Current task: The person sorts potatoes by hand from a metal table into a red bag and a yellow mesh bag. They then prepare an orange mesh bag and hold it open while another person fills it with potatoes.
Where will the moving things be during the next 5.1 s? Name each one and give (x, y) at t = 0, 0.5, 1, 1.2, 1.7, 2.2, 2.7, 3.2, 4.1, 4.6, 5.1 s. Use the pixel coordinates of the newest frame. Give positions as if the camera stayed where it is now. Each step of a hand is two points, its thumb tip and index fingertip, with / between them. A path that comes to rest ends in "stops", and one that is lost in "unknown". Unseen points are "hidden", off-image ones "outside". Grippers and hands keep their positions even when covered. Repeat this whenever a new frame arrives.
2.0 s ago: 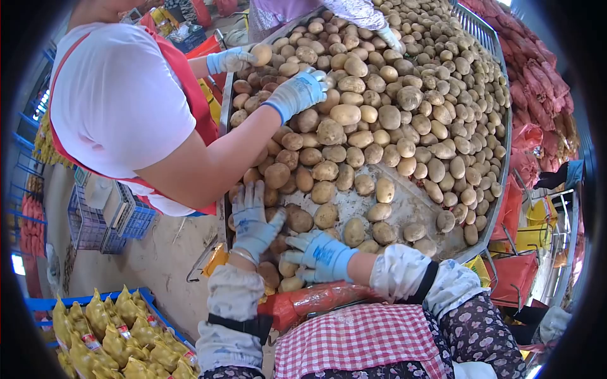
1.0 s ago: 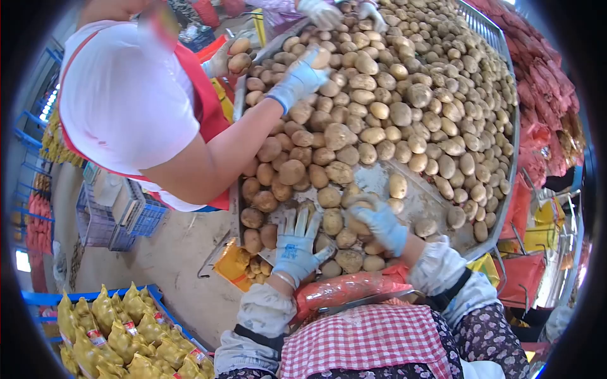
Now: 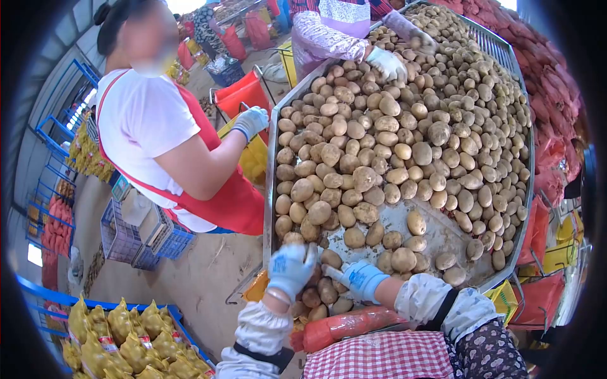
left hand: (317, 250)/(308, 242) (334, 288)/(328, 263) (320, 279)/(309, 255) (309, 248)/(294, 227) (340, 244)/(321, 218) (311, 209)/(298, 190) (344, 231)/(335, 205) (371, 220)/(361, 191) (324, 226)/(319, 214) (346, 269)/(344, 242) (296, 268)/(293, 265)
right hand: (345, 291)/(328, 268) (369, 281)/(362, 253) (365, 280)/(357, 255) (362, 287)/(358, 257) (395, 265)/(404, 237) (375, 288)/(372, 265) (407, 220)/(393, 220) (402, 255)/(404, 242) (402, 266)/(401, 255) (425, 242)/(414, 241) (396, 272)/(397, 263)

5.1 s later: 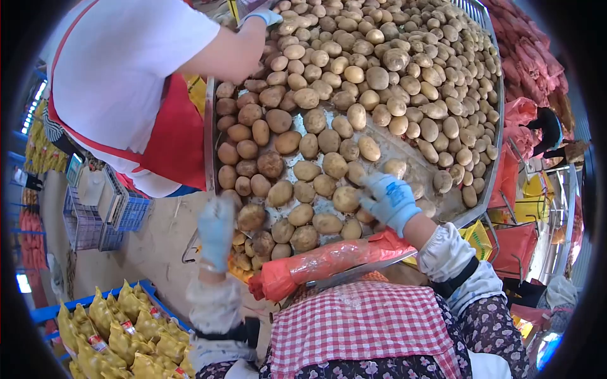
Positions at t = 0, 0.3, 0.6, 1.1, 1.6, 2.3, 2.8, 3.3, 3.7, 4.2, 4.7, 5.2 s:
handful of potatoes: hidden hidden hidden hidden hidden (386, 178) (376, 165) (388, 165) (411, 180) (466, 203) (503, 216) hidden
left hand: (242, 207)/(239, 205) (286, 254)/(275, 253) (291, 251)/(280, 236) (317, 206)/(306, 182) (304, 190)/(293, 168) (328, 160)/(314, 136) (320, 221)/(321, 193) (343, 191)/(335, 155) (374, 171)/(376, 147) (429, 174)/(420, 154) (356, 167)/(348, 138) (369, 180)/(358, 149)
right hand: (357, 202)/(357, 192) (375, 173)/(372, 165) (368, 217)/(369, 206) (365, 188)/(340, 193) (380, 175)/(381, 161) (391, 158)/(369, 167) (402, 149)/(374, 147) (412, 154)/(386, 151) (427, 166)/(400, 162) (477, 191)/(460, 180) (516, 211)/(509, 204) (496, 161)/(493, 153)

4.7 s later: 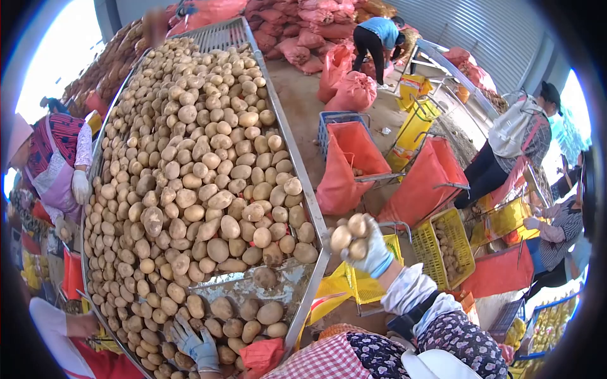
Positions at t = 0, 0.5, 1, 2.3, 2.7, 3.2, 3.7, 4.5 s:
left hand: (201, 326)/(177, 315) (211, 332)/(185, 321) (214, 378)/(188, 371) outside (204, 376)/(184, 367) (219, 377)/(201, 375) (193, 362)/(178, 354) (193, 365)/(185, 349)
right hand: (365, 211)/(346, 220) (280, 217)/(278, 205) (232, 349)/(219, 339) (184, 320)/(183, 304) (217, 331)/(212, 321) (236, 327)/(236, 316) (190, 354)/(185, 346) (203, 363)/(191, 342)

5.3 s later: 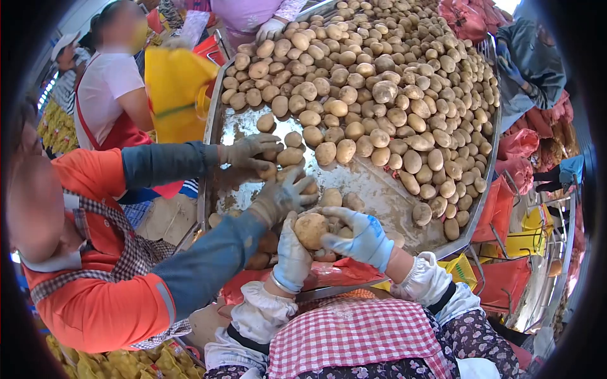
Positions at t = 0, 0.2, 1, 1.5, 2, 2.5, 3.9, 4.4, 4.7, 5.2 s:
large round potato: (311, 230) (314, 229) (343, 225) (441, 236) (468, 294) (480, 268) hidden hidden hidden hidden
left hand: (287, 215)/(316, 210) (304, 219)/(313, 208) (322, 206)/(345, 204) (429, 237)/(433, 236) (327, 180)/(327, 163) (360, 226)/(371, 202) (297, 237)/(290, 212) (307, 245)/(304, 221) (257, 251)/(256, 232) (260, 269)/(256, 253)
right hand: (322, 242)/(325, 212) (318, 250)/(325, 217) (347, 230)/(349, 213) (454, 240)/(433, 233) (477, 291)/(471, 285) (489, 269)/(484, 264) (373, 209)/(381, 185) (371, 212)/(380, 189) (355, 216)/(365, 191) (318, 235)/(318, 205)

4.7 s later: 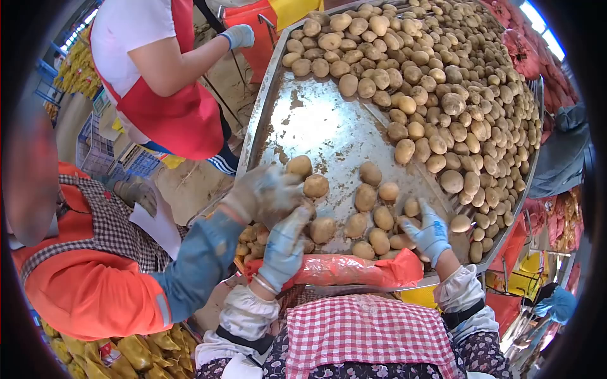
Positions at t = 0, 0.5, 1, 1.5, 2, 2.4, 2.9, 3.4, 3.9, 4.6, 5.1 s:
oblong potato: hidden hidden hidden hidden hidden hidden (434, 231) (408, 220) (436, 254) (459, 238) (471, 229)
left hand: (304, 236)/(309, 216) (305, 257)/(305, 239) (327, 269)/(311, 248) (310, 248)/(299, 232) (334, 242)/(319, 225) (326, 228)/(306, 199) (337, 209)/(316, 188) (396, 229)/(400, 202) (436, 267)/(437, 238) (453, 274)/(471, 259) (463, 226)/(470, 232)
right hand: (406, 220)/(419, 197) (367, 231)/(373, 199) (342, 249)/(341, 212) (392, 237)/(399, 212) (400, 230)/(412, 206) (405, 243)/(413, 215) (425, 233)/(426, 216) (399, 227)/(410, 200) (459, 234)/(445, 245) (461, 260)/(454, 269) (547, 257)/(543, 257)

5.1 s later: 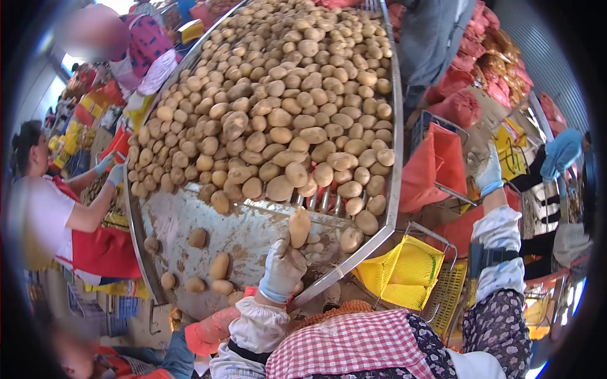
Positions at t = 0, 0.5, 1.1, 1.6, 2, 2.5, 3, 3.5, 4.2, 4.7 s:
left hand: (281, 234)/(305, 229) (276, 265)/(263, 244) (177, 336)/(178, 329) (193, 331)/(189, 324) outside outside outside outside outside outside
right hand: (479, 143)/(473, 148) (284, 251)/(276, 240) (208, 303)/(191, 281) (230, 332)/(210, 317) (230, 317)/(215, 303) outside outside outside outside outside

